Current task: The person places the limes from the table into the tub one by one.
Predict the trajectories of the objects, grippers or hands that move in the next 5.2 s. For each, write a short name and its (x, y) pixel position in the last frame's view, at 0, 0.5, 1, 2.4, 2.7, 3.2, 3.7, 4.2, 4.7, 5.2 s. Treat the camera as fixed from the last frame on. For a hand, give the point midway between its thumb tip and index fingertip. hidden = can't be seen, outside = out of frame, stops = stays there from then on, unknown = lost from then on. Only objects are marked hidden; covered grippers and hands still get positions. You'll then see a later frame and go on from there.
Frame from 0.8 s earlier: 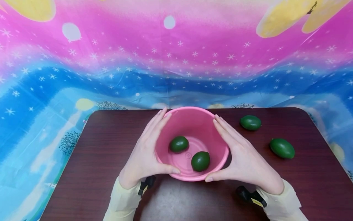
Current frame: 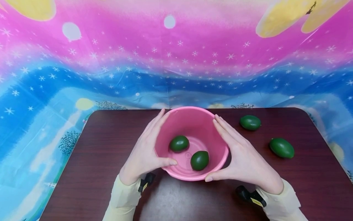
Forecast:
left hand: (176, 135) (178, 140) (178, 143) (178, 143) stops
right hand: (211, 147) (211, 147) (211, 148) (238, 126) (248, 121) (262, 115) (275, 112) (288, 112) (290, 116) (287, 124)

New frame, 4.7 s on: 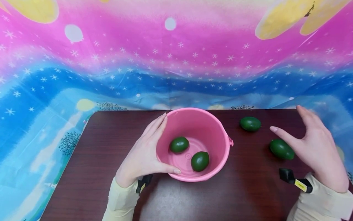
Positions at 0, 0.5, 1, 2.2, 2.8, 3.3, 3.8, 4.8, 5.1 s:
green lime: (282, 150) (282, 150) (282, 150) (280, 149) (280, 149) (280, 147) (279, 145) (277, 139) (277, 138)
right hand: (289, 117) (286, 125) (282, 130) (280, 145) (279, 145) (279, 143) (279, 141) (275, 135) (275, 134)

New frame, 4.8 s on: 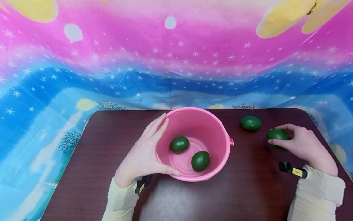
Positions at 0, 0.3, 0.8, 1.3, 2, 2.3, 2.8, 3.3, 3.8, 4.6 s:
green lime: (279, 139) (279, 138) (278, 136) (279, 133) (277, 131) (277, 130) (275, 125) (277, 122) (277, 121) (276, 120)
right hand: (276, 135) (276, 134) (275, 133) (276, 130) (275, 130) (274, 128) (273, 123) (276, 120) stops

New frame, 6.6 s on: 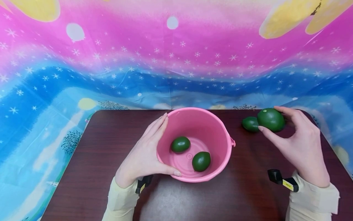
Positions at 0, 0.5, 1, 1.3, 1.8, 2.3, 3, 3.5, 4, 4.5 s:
green lime: (271, 120) (269, 120) (268, 120) (268, 120) (267, 119) (266, 119) (265, 120) (262, 121) (259, 121) (259, 122)
right hand: (271, 119) (267, 119) (268, 119) (268, 119) (267, 119) (267, 120) (266, 119) (265, 120) (262, 121) (262, 121)

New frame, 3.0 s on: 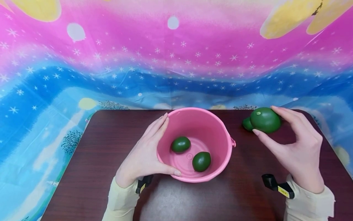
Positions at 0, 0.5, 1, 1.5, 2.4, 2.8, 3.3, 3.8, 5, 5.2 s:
green lime: (265, 120) (263, 121) (260, 122) (260, 123) (259, 124) (259, 124) (257, 126) hidden (243, 130) (242, 130)
right hand: (267, 119) (265, 120) (262, 121) (263, 122) (262, 124) stops

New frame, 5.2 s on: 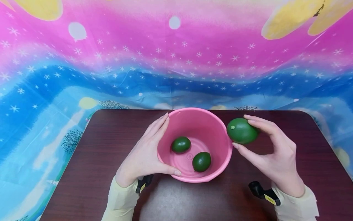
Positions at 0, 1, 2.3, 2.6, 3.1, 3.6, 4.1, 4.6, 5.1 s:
green lime: (243, 131) (234, 134) (225, 137) (222, 137) (220, 139) (218, 139) (218, 139) (199, 164) (199, 164)
right hand: (244, 132) (237, 136) (227, 139) (224, 140) (221, 142) stops

